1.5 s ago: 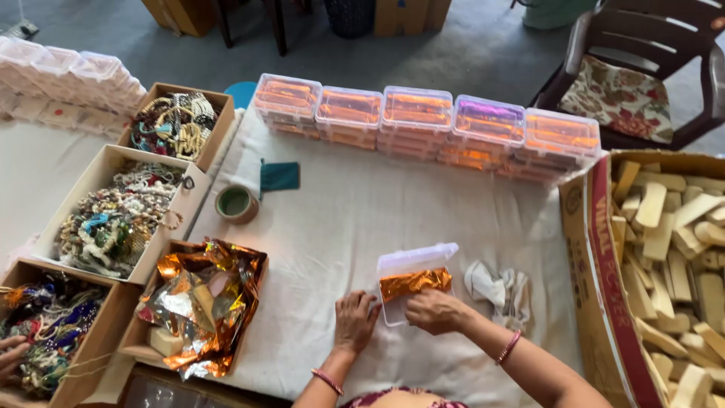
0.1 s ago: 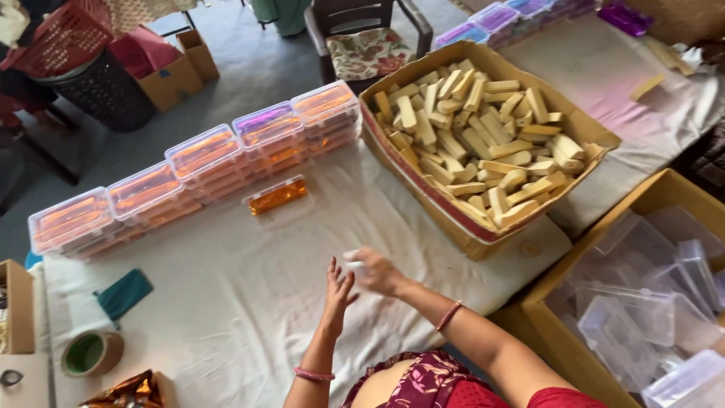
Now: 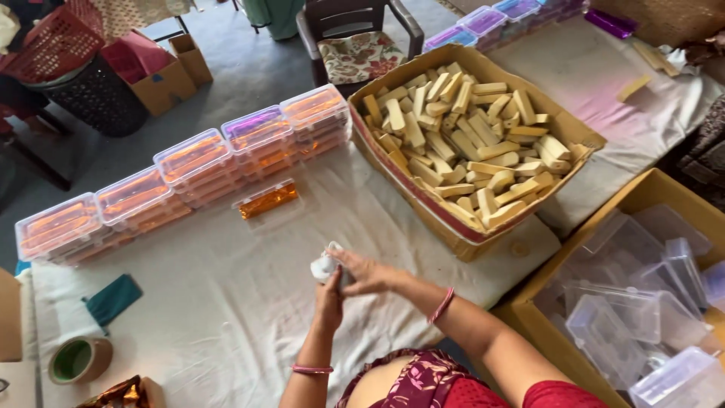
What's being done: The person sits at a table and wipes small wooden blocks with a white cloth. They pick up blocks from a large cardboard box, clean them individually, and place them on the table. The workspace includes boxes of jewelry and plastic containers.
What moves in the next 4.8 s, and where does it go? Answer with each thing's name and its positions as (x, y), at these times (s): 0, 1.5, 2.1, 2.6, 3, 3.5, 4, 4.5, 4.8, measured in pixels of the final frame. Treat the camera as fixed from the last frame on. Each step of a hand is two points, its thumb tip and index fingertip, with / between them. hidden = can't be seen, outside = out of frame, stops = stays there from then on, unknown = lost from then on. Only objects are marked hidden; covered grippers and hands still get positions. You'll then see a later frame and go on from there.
white cloth: (327, 265) (323, 306) (283, 331) (333, 305) (320, 305) (288, 308) (288, 315) (286, 310) (294, 277)
small wooden block: hidden (470, 148) (335, 270) (305, 287) (301, 294) (301, 284) (302, 287) (300, 282) (293, 296)
small wooden block: hidden hidden (352, 241) (320, 266) stops
left hand: (336, 269)/(338, 259) (323, 303)/(323, 300) (283, 319)/(287, 315) (329, 309)/(316, 296) (299, 315)/(289, 299) (294, 328)/(269, 307) (297, 320)/(269, 302) (301, 320)/(270, 301) (296, 306)/(275, 295)
right hand: (344, 289)/(331, 249) (466, 166)/(480, 149) (343, 260)/(351, 241) (344, 315)/(335, 296) (342, 306)/(326, 301) (309, 306)/(289, 308) (307, 305)/(295, 303) (306, 302)/(292, 299) (315, 286)/(302, 282)

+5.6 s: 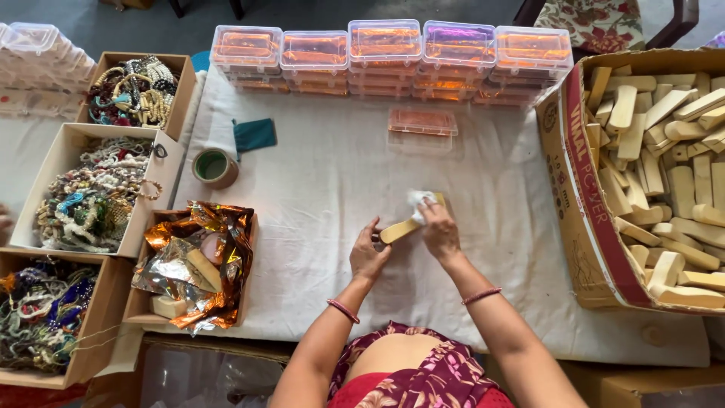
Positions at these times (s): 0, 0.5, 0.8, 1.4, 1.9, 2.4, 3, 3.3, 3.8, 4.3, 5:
white cloth: (420, 205) (412, 208) (420, 206) (401, 205) (386, 225) (398, 231) (391, 232) (432, 200) (416, 209) (405, 216) (397, 212)
small wooden block: (400, 230) (394, 230) (396, 233) (390, 232) (409, 222) (423, 222) (416, 219) (420, 191) (410, 198) (392, 232) (392, 241)
left hand: (390, 245)/(379, 221) (385, 250)/(381, 228) (394, 246)/(383, 233) (387, 249)/(379, 236) (383, 246)/(382, 238) (395, 252)/(389, 239) (384, 239)/(374, 211) (399, 245)/(383, 212) (397, 245)/(381, 213) (392, 241)/(378, 211) (377, 218)/(397, 231)
right hand: (424, 221)/(414, 205) (415, 234)/(402, 221) (419, 227)/(407, 213) (408, 233)/(396, 219) (409, 237)/(396, 225) (414, 249)/(402, 235) (406, 253)/(396, 234) (422, 229)/(428, 205) (426, 218)/(420, 207) (413, 231)/(402, 220) (415, 233)/(402, 218)

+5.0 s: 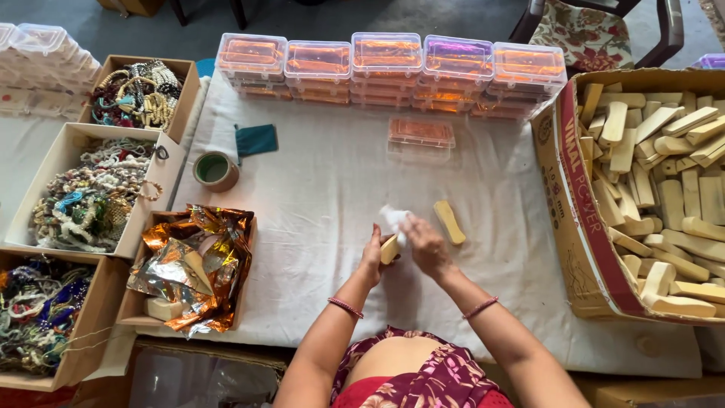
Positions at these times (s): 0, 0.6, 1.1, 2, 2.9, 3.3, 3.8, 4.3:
white cloth: (395, 220) (396, 236) (382, 235) (406, 245) (411, 218) (419, 231) (408, 234) (409, 232)
small wooden block: (390, 248) (387, 253) (393, 233) (390, 259) (396, 248) (396, 238) hidden hidden
left hand: (374, 226)/(394, 239) (383, 236)/(391, 242) (386, 238)/(394, 238) (382, 234)/(397, 250) (399, 227)/(403, 219) (398, 230)/(403, 224) (400, 232)/(414, 229) (402, 228)/(414, 221)
right hand: (412, 240)/(400, 225) (402, 262)/(395, 240) (391, 263)/(384, 237) (405, 246)/(400, 231) (414, 240)/(413, 224) (418, 235)/(423, 227) (390, 268)/(393, 239) (401, 251)/(405, 225)

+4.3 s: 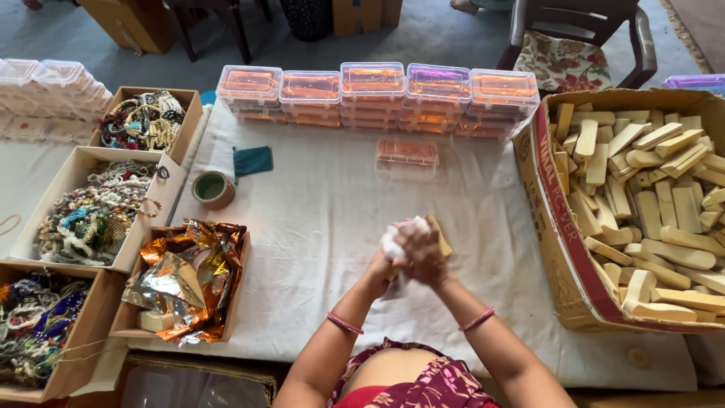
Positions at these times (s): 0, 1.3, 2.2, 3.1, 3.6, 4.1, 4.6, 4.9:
white cloth: (398, 240) (373, 257) (396, 248) (405, 247) (388, 258) (393, 252) (401, 227) (419, 209)
small wooden block: hidden (398, 229) (397, 229) (406, 267) (390, 280) (391, 252) (395, 212) (401, 244)
left hand: (393, 239)/(405, 233) (381, 236)/(386, 230) (383, 234)/(396, 230) outside unknown
right hand: (391, 259)/(394, 234) (390, 253)/(391, 243) (392, 267)/(392, 256) (396, 253)/(403, 236) (379, 266)/(389, 251) (388, 265)/(394, 235) (392, 251)/(398, 231) (412, 202)/(416, 203)

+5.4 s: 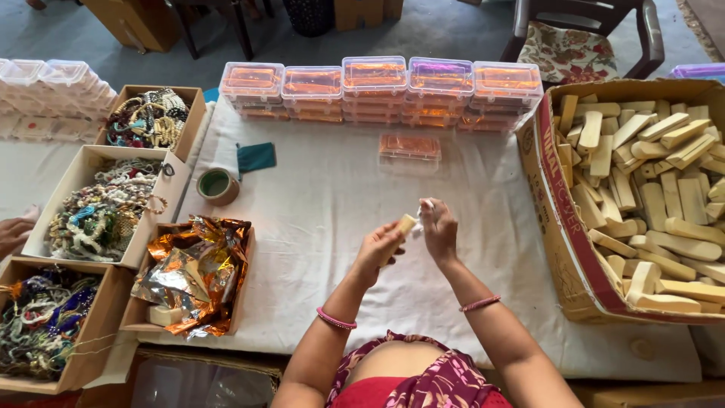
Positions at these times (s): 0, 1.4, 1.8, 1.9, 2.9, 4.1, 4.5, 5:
white cloth: (423, 219) (403, 238) (405, 242) (433, 216) (422, 237) (401, 238) (405, 234) (395, 253)
small wooden block: (402, 229) hidden hidden (406, 252) (388, 240) (402, 228) (404, 226) (410, 224)
left hand: (398, 232)/(402, 223) (404, 231)/(417, 226) (401, 234)/(415, 227) (408, 235)/(419, 240) (382, 225)/(395, 228) (388, 229)/(409, 232) stops
right hand: (422, 211)/(419, 210) (390, 245)/(394, 224) (392, 251)/(393, 232) (423, 214)/(427, 204) (431, 217)/(416, 211) (386, 266)/(380, 245) (380, 268)/(374, 251) (394, 250)/(393, 240)

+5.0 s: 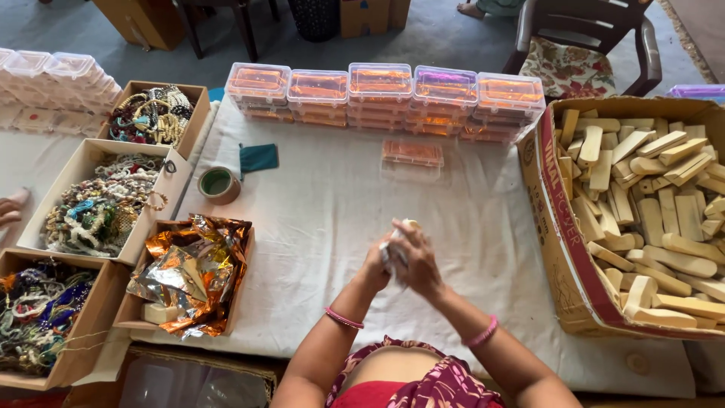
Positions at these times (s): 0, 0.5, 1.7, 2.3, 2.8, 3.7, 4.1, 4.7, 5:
white cloth: (394, 254) (411, 222) (413, 262) (421, 251) (403, 257) (395, 263) (392, 260) (433, 235) (410, 245)
small wooden block: (410, 226) (395, 265) (382, 238) (387, 248) (384, 238) (379, 247) (403, 240) (408, 249) (390, 258)
small wooden block: hidden hidden (397, 250) (405, 257) (391, 247) (412, 252) (413, 254) (414, 256) (394, 267)
left hand: (391, 231)/(407, 231) (398, 235)/(408, 230) (390, 238)/(391, 237) (389, 244)/(394, 246) (386, 238)/(391, 235) (372, 237)/(385, 237) (385, 246)/(403, 248) (406, 254)/(406, 240) (398, 273)/(377, 234)
right hand: (393, 250)/(393, 240) (400, 237)/(400, 225) (408, 262)/(409, 253) (409, 253)/(418, 241) (392, 257)/(399, 244) (398, 272)/(390, 264) (385, 285)/(382, 255) (426, 242)/(427, 226) (407, 258)/(405, 244)

